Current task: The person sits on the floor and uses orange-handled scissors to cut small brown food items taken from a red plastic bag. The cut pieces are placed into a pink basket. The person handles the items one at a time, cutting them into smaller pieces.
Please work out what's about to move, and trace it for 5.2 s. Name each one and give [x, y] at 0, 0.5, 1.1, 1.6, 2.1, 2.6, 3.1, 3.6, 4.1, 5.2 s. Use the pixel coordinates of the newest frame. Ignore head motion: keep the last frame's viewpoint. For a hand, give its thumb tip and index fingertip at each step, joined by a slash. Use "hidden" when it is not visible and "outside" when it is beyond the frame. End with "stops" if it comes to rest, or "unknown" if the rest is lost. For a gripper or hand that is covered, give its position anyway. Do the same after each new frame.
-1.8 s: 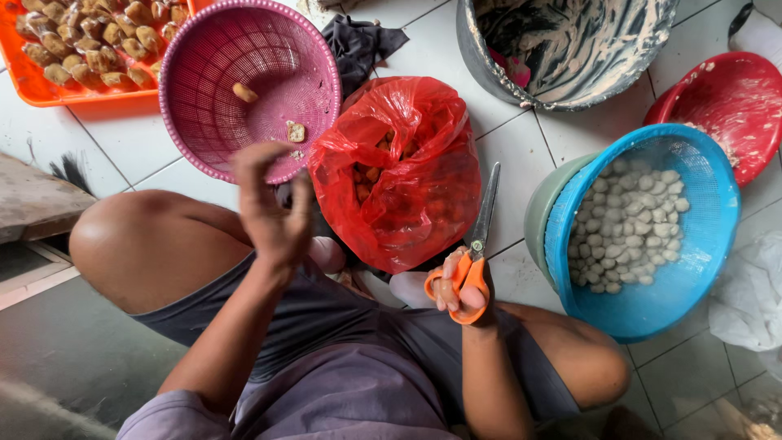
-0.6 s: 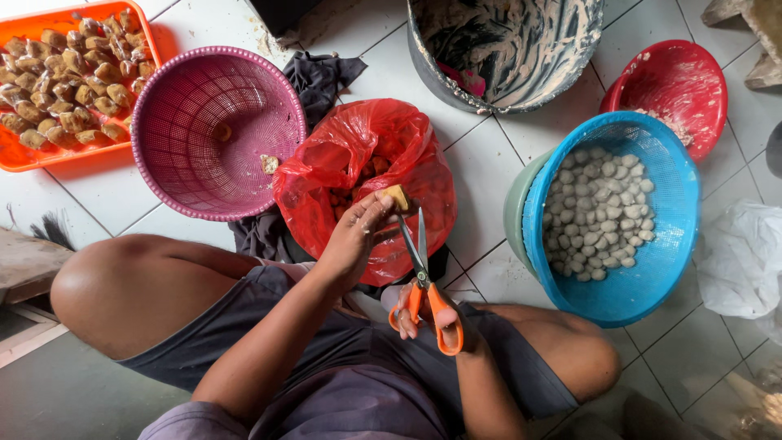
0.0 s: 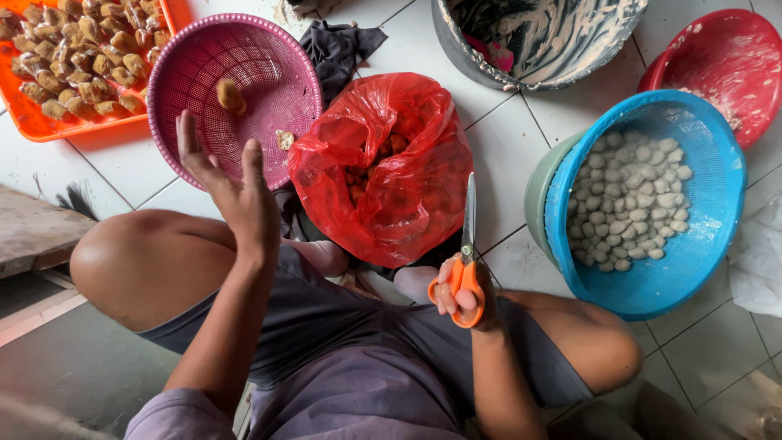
orange-handled scissors: [467, 254] [476, 262] [458, 275] [457, 285] [466, 286] [465, 280] [459, 266] [452, 281] [478, 266] [463, 270]
red plastic bag: [382, 169] [383, 171] [402, 172] [402, 172] [402, 172] [385, 169] [389, 164] [404, 165] stops
brown fried tofu piece: [229, 94] [288, 84] stops
brown fried tofu piece: hidden hidden [435, 173] [441, 209] [394, 207] [247, 96] stops
brown fried tofu piece: hidden hidden hidden hidden hidden hidden hidden [446, 220] [293, 89] [281, 120]
left hand: [260, 149]/[232, 123] [374, 157]/[376, 139] [424, 175]/[437, 162] [443, 215]/[450, 178] [408, 211]/[410, 180] [373, 161]/[375, 156] [380, 167]/[375, 162] [439, 227]/[443, 215] [287, 154]/[281, 140] [434, 179]/[443, 179]
right hand: [469, 300]/[445, 278] [479, 309]/[453, 286] [493, 320]/[429, 299] [497, 330]/[431, 307] [472, 331]/[445, 309] [473, 327]/[442, 305] [483, 315]/[435, 294] [490, 323]/[424, 307] [490, 311]/[452, 291] [493, 313]/[430, 295]

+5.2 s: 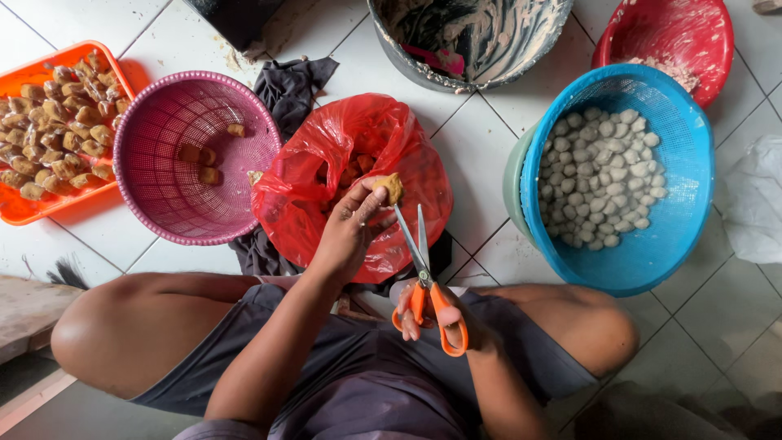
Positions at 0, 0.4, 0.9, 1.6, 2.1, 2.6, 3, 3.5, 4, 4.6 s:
orange-handled scissors: [425, 277] [424, 283] [445, 262] [459, 258] [432, 260] [427, 289] [434, 271] [395, 293] [428, 277] [411, 298]
brown fried tofu piece: [385, 188] [404, 228] [155, 133] [200, 135] stops
brown fried tofu piece: hidden hidden hidden hidden [347, 193] [387, 219] [286, 196] [210, 159] stops
brown fried tofu piece: hidden hidden hidden hidden hidden hidden hidden [329, 201] [408, 185] [373, 225]
brown fried tofu piece: hidden hidden hidden hidden hidden hidden hidden hidden [376, 272] [345, 240]
left hand: [378, 194]/[388, 192] [401, 233]/[408, 229] [200, 199]/[182, 190] [330, 184]/[327, 180] [355, 197]/[354, 195] [393, 227]/[399, 229] [286, 198]/[296, 196] [334, 207]/[346, 193] [402, 272]/[406, 265] [368, 233]/[367, 231]
right hand: [458, 316]/[403, 308] [460, 326]/[399, 314] [463, 307]/[427, 297] [473, 302]/[438, 291] [451, 298]/[417, 292] [469, 323]/[404, 326] [451, 316]/[418, 303] [433, 327]/[382, 329] [468, 321]/[402, 306] [456, 335]/[391, 329]

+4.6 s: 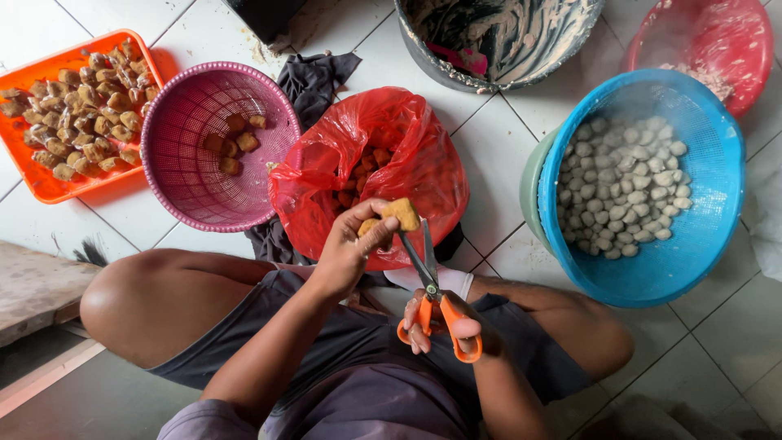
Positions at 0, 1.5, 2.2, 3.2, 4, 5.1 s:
orange-handled scissors: [431, 291] [424, 277] [470, 268] [426, 291] [441, 271] [435, 273]
brown fried tofu piece: [401, 214] [234, 132] [234, 132] [234, 132] hidden hidden
brown fried tofu piece: [370, 229] [340, 210] [273, 134] stops
brown fried tofu piece: hidden hidden hidden [395, 197] [287, 195] [250, 173]
left hand: [394, 223]/[392, 221] [342, 206]/[353, 192] [378, 205]/[356, 181] [383, 187]/[403, 189] [259, 170]/[285, 167] [271, 191]/[283, 169]
right hand: [474, 331]/[408, 320] [444, 320]/[409, 310] [495, 308]/[437, 294] [451, 324]/[405, 321] [460, 312]/[430, 298] [449, 318]/[419, 303]

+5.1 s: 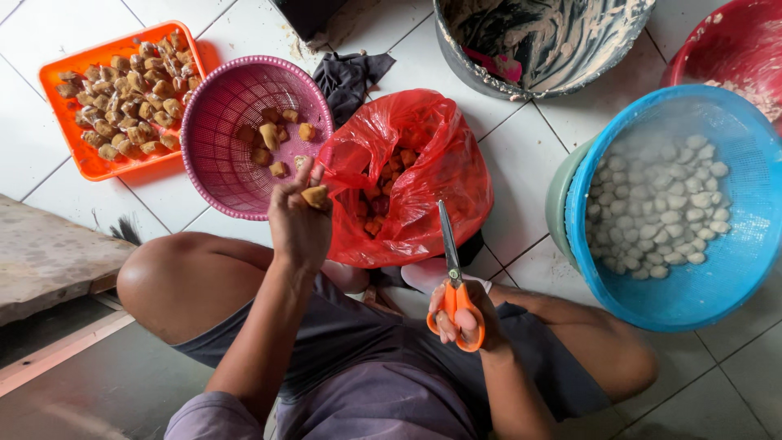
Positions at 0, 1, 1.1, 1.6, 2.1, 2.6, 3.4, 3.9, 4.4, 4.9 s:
orange-handled scissors: [455, 276] [444, 278] [464, 270] [481, 277] [463, 275] [457, 281] [453, 289] [465, 272] [489, 283] [468, 288]
brown fried tofu piece: [315, 196] [348, 202] [282, 154] hidden hidden hidden hidden hidden hidden hidden
brown fried tofu piece: hidden hidden hidden hidden [394, 182] [432, 207] [446, 237] [296, 139] hidden hidden
left hand: [299, 182]/[312, 162] [346, 199]/[336, 178] [283, 183]/[238, 150] [384, 191]/[374, 172] [397, 189]/[391, 176] [426, 213]/[438, 210] [440, 243]/[451, 243] [304, 173]/[293, 148] [379, 203]/[366, 180] [408, 207]/[412, 192]
right hand: [466, 322]/[436, 305] [456, 324]/[427, 310] [477, 313]/[445, 299] [498, 323]/[459, 308] [494, 317]/[436, 306] [495, 320]/[425, 310] [460, 335]/[427, 312] [466, 317]/[439, 296] [464, 329]/[456, 288] [447, 331]/[436, 306]

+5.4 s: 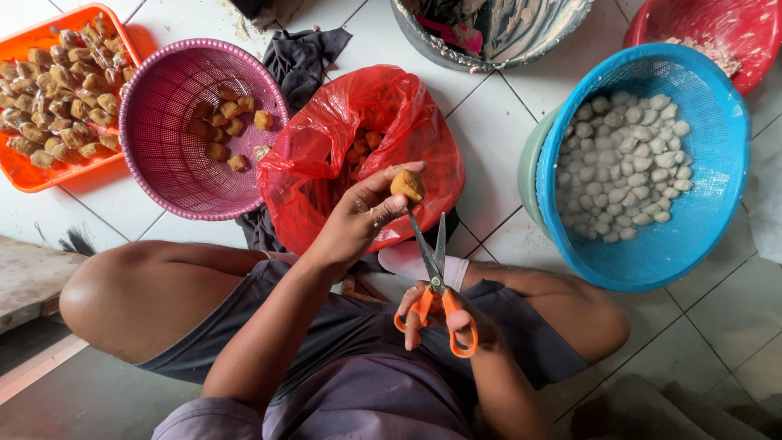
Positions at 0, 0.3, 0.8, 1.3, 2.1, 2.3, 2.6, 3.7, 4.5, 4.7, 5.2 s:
orange-handled scissors: [436, 284] [437, 282] [429, 269] [463, 256] [461, 255] [457, 253] [442, 259] [445, 254] [414, 292] [408, 278] [407, 273]
brown fried tofu piece: [407, 185] [404, 188] [425, 238] [211, 113] hidden hidden hidden hidden hidden hidden hidden
brown fried tofu piece: hidden hidden hidden hidden hidden hidden [384, 189] [226, 117] hidden hidden hidden
brown fried tofu piece: hidden hidden hidden hidden hidden hidden [354, 185] hidden [370, 224] [381, 244] [224, 113]
brown fried tofu piece: hidden hidden hidden hidden hidden hidden hidden hidden hidden [362, 249] [334, 194]
left hand: [406, 201]/[419, 170] [399, 198]/[405, 180] [420, 253]/[422, 233] [294, 200]/[299, 187] [370, 231]/[360, 214] [369, 215]/[360, 204] [373, 184]/[376, 184] [255, 184]/[261, 165] [381, 245]/[385, 228] [392, 260]/[388, 248] [326, 193]/[316, 160]
right hand: [461, 319]/[406, 310] [464, 319]/[403, 310] [424, 311]/[419, 311] [467, 300]/[428, 286] [469, 296]/[434, 280] [462, 299]/[426, 287] [467, 299]/[408, 291] [453, 296]/[420, 288] [446, 328]/[391, 323] [411, 321]/[387, 315] [426, 305]/[385, 309]

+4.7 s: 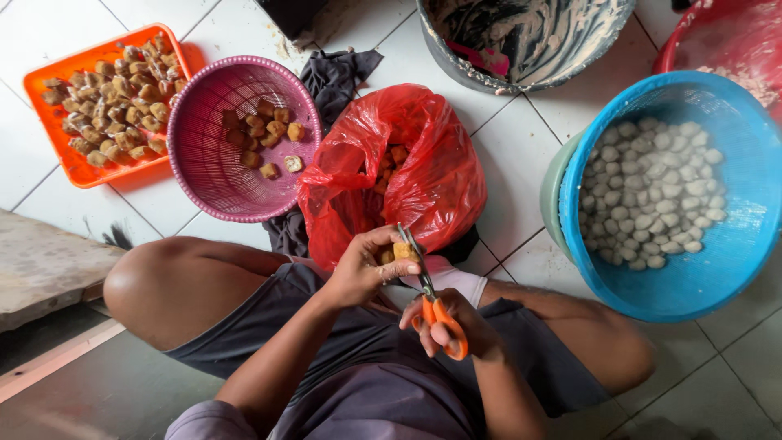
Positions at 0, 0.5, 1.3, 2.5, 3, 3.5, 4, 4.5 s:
orange-handled scissors: [428, 288] [427, 284] [424, 294] [477, 272] [465, 276] [454, 289] [448, 281] [441, 256]
brown fried tofu piece: [404, 252] [269, 123] hidden hidden hidden hidden hidden hidden
brown fried tofu piece: [385, 257] [362, 203] [380, 231] [290, 176] stops
brown fried tofu piece: hidden hidden hidden hidden [405, 205] [417, 193] [486, 235] [270, 156]
brown fried tofu piece: hidden hidden hidden hidden hidden [406, 218] [413, 239] [409, 258]
left hand: [413, 269]/[411, 257] [355, 201]/[348, 170] [381, 236]/[360, 180] [382, 243]/[381, 225] [402, 223]/[414, 206] [414, 197]/[433, 183] [427, 253]/[433, 249] [402, 236]/[417, 229]
right hand: [429, 331]/[405, 324] [444, 315]/[404, 318] [437, 340]/[412, 313] [482, 314]/[448, 302] [492, 320]/[434, 308] [489, 330]/[425, 313] [455, 316]/[429, 303] [417, 286]/[415, 278]

